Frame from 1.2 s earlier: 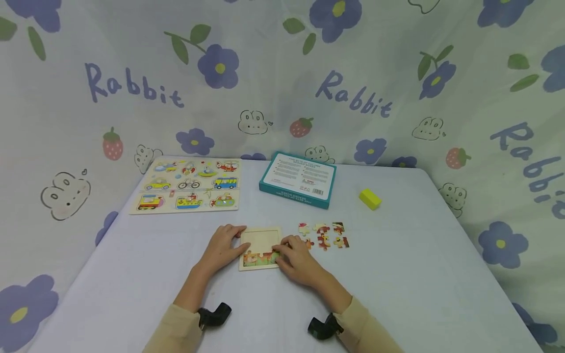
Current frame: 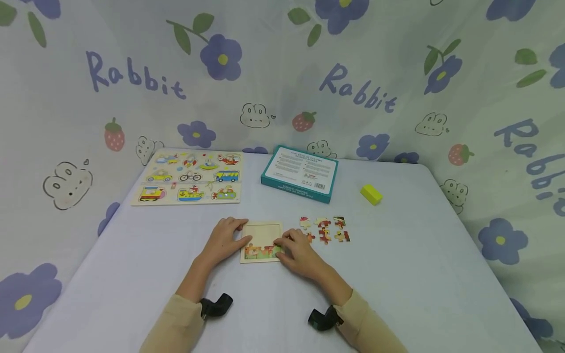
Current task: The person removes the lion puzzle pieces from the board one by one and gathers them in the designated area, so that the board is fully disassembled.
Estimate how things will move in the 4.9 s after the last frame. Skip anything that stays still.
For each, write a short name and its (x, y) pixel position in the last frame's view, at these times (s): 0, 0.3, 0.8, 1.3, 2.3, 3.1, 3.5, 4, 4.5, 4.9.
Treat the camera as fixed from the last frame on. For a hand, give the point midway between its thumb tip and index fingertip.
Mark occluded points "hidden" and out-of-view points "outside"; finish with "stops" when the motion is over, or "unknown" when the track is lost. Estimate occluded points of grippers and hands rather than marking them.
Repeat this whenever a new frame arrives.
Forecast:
green and red jigsaw corner piece: (276, 252) (276, 252) (276, 251) (276, 253) (277, 252) (287, 247) (303, 244) (322, 242) (337, 240) (343, 242)
right hand: (269, 252) (269, 251) (271, 250) (271, 251) (273, 249) (286, 243) (303, 239) (323, 237) (339, 236) (343, 239)

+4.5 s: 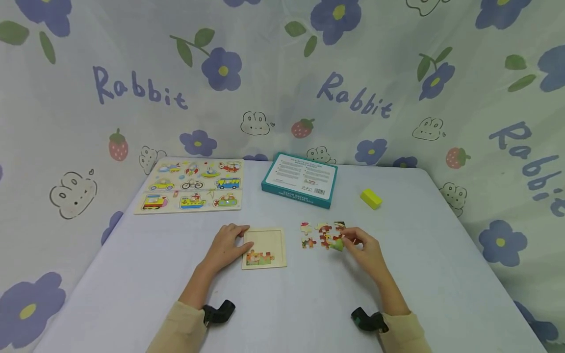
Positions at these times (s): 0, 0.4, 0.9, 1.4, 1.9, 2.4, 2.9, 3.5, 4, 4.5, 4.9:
green and red jigsaw corner piece: (337, 243) (344, 246) (350, 253) stops
right hand: (339, 239) (343, 243) (348, 248) (348, 251) (348, 252) (350, 252) (355, 234) (338, 233) (310, 231) (284, 240) (271, 252)

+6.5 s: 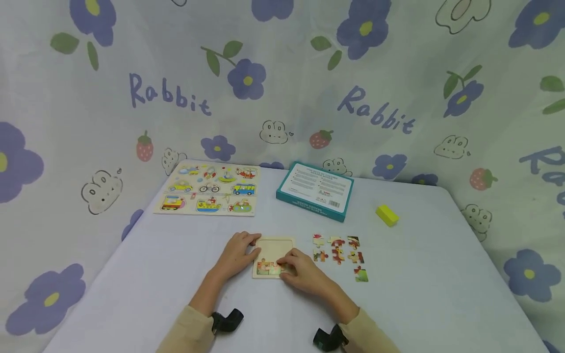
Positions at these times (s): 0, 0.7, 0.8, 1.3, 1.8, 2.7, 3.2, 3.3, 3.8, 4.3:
green and orange jigsaw edge piece: (275, 269) (275, 268) (275, 268) (276, 268) (278, 267) (328, 257) (340, 268) stops
right hand: (273, 273) (273, 273) (273, 272) (275, 271) (277, 268) (329, 260) (339, 267) (339, 268) (339, 271) (338, 273)

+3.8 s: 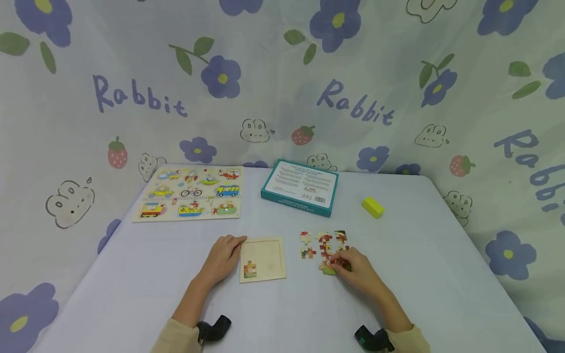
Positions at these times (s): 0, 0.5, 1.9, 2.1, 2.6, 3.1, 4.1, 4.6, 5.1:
right hand: (327, 268) (327, 269) (299, 265) (287, 265) (263, 277) (248, 275) (242, 272) stops

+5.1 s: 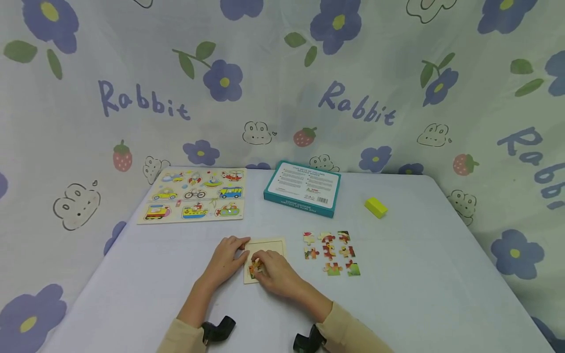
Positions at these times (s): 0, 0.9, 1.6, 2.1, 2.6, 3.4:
orange and brown jigsaw corner piece: (255, 269) (263, 264) (282, 257) (299, 259) (309, 268) (313, 269)
right hand: (246, 270) (254, 263) (275, 255) (293, 257) (302, 266) (307, 268)

